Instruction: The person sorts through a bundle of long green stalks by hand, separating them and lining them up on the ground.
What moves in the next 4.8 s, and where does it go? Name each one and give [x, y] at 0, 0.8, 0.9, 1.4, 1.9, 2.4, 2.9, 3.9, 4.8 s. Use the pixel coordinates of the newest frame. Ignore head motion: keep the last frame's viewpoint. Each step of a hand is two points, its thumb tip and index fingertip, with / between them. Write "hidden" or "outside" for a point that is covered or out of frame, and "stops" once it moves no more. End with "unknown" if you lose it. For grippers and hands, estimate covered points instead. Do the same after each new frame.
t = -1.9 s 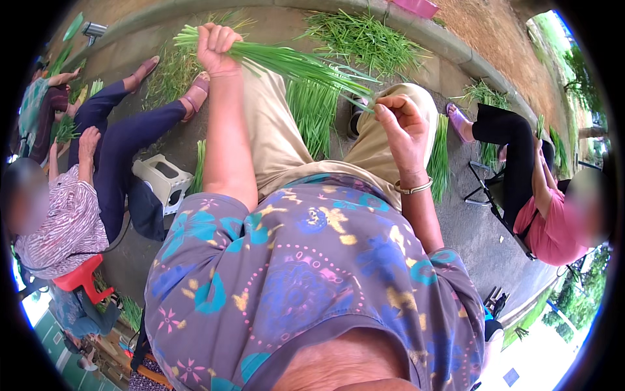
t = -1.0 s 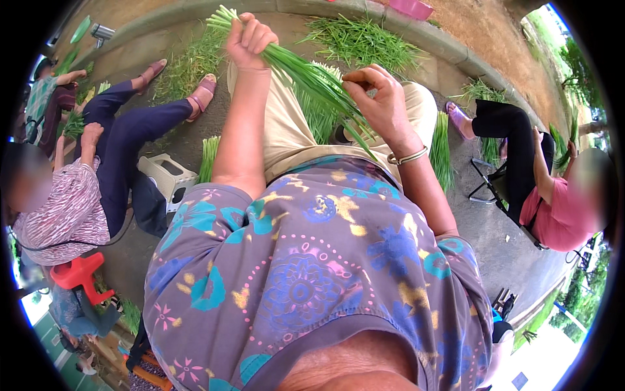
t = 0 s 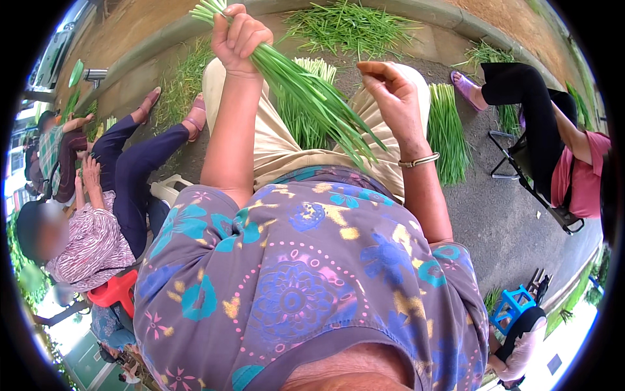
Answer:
bundle of long green stalks: [287, 75] [246, 74] [244, 74] [239, 80] [240, 82] [241, 64] [242, 53] [273, 55] [296, 62]
left hand: [217, 15]/[227, 14] [170, 34]/[181, 28] [167, 33]/[175, 29] [170, 37]/[181, 32] [180, 34]/[188, 32] [173, 33]/[180, 34] [188, 22]/[199, 23] [292, 23]/[294, 27] [301, 5]/[311, 17]
right hand: [363, 78]/[358, 65] [336, 81]/[333, 75] [346, 68]/[344, 57] [295, 85]/[297, 79] [294, 84]/[298, 80] [302, 115]/[302, 109] [308, 42]/[327, 28] [309, 21]/[313, 10] [387, 34]/[396, 18]

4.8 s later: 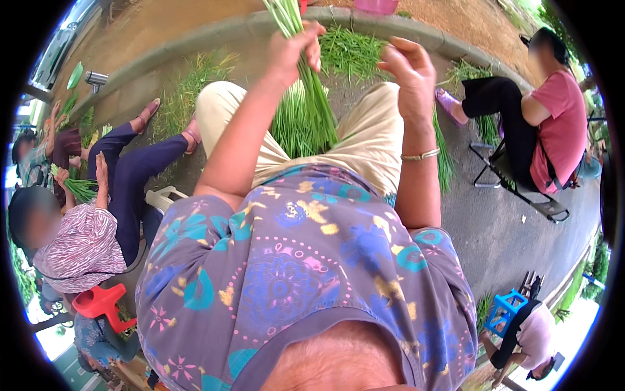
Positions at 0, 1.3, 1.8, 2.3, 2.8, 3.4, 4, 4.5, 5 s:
bundle of long green stalks: [309, 73] [424, 148] [391, 136] [381, 143] [380, 143] hidden hidden hidden hidden
left hand: [317, 26]/[323, 36] [305, 37]/[304, 38] [281, 45]/[282, 46] [298, 46]/[299, 48] [299, 47]/[300, 49] [293, 25]/[297, 26] [282, 16]/[284, 17] [273, 17]/[279, 18] [276, 17]/[282, 19]
right hand: [384, 52]/[391, 40] [423, 136]/[424, 136] [388, 127]/[391, 127] [380, 139]/[382, 141] [380, 141]/[387, 141] [377, 69]/[382, 68] [319, 102]/[329, 105] [314, 114]/[324, 115] [314, 113]/[323, 115]

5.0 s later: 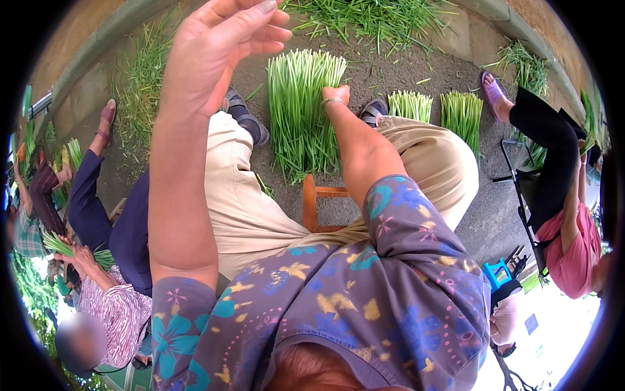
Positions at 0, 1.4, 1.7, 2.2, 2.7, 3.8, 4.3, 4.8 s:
bundle of long green stalks: [330, 106] [337, 107] [339, 105] [352, 98] [312, 83] [316, 112] [321, 109] [313, 107]
left hand: [261, 6]/[280, 2] [276, 10]/[292, 6] [296, 5]/[297, 3] outside [306, 31]/[316, 4] [372, 93]/[367, 83] [371, 97]/[365, 92] [369, 82]/[361, 78]
right hand: [327, 89]/[338, 89] [334, 89]/[339, 88] [336, 90]/[344, 89] [348, 51]/[355, 57] [264, 48]/[275, 36] outside outside/[310, 7] outside

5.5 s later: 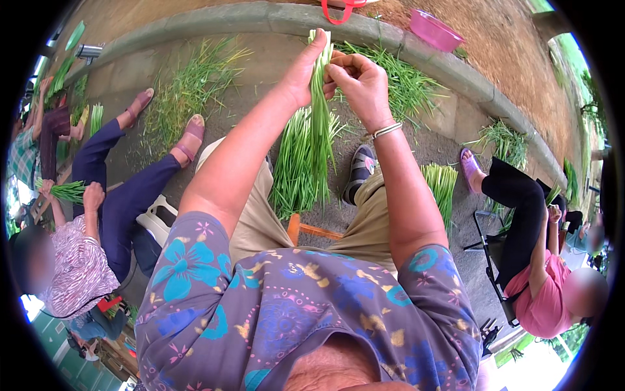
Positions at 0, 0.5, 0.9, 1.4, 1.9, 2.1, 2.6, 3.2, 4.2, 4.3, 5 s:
bundle of long green stalks: [320, 109] [317, 107] [318, 106] [318, 112] [318, 108] [318, 109] [314, 99] [322, 89] [322, 106] stops
left hand: [318, 31]/[342, 61] [343, 64]/[349, 69] [348, 77]/[357, 67] [352, 85]/[352, 82] [347, 78]/[351, 77] [348, 80]/[352, 80] [337, 54]/[333, 55] [315, 53]/[345, 42] [356, 97]/[354, 94] [356, 98]/[354, 95] [353, 107]/[353, 108]
right hand: [331, 67]/[330, 66] [333, 68]/[334, 67] [344, 66]/[340, 62] [354, 55]/[353, 58] [356, 56]/[353, 56] [354, 56]/[352, 60] [327, 79]/[349, 53] [307, 98]/[305, 100] [361, 49]/[357, 36] [361, 50]/[357, 37] [365, 60]/[366, 54]

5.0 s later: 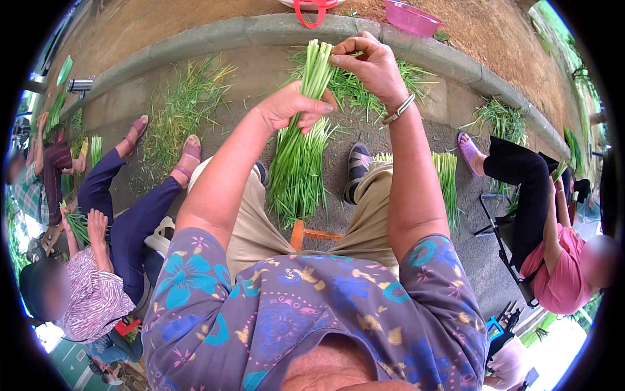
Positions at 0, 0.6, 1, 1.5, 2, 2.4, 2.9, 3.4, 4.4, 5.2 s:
left hand: [331, 107]/[332, 108] [330, 111]/[335, 115] [330, 113]/[334, 117] [330, 111]/[333, 115] [329, 109]/[333, 110] [329, 110]/[332, 110] [326, 88]/[324, 88] [331, 92]/[327, 89] [333, 98]/[329, 93] [331, 107]/[330, 106]
right hand: [335, 59]/[336, 53] [338, 59]/[337, 56] [342, 56]/[341, 54] [336, 55]/[328, 37] [333, 50]/[326, 41] [337, 44]/[330, 41] [318, 56]/[324, 55] [313, 60]/[320, 62] [318, 59]/[323, 60] [329, 54]/[334, 40]

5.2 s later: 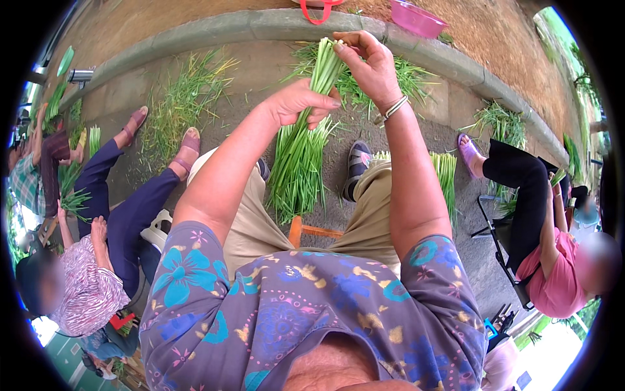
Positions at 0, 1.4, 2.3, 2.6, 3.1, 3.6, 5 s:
bundle of long green stalks: [308, 112] [297, 83] [291, 82] [296, 85] [299, 88] [297, 86] [267, 61]
left hand: [336, 102]/[335, 101] [261, 26]/[293, 25] [277, 28]/[280, 36] [284, 30]/[287, 37] [291, 32]/[292, 40] [270, 27]/[272, 37] [185, 38]/[193, 43]
right hand: [337, 48]/[342, 36] [285, 94]/[283, 94] [318, 59]/[321, 58] [306, 71]/[311, 69] [320, 63]/[318, 65] [380, 42]/[377, 40] [362, 57]/[359, 55]

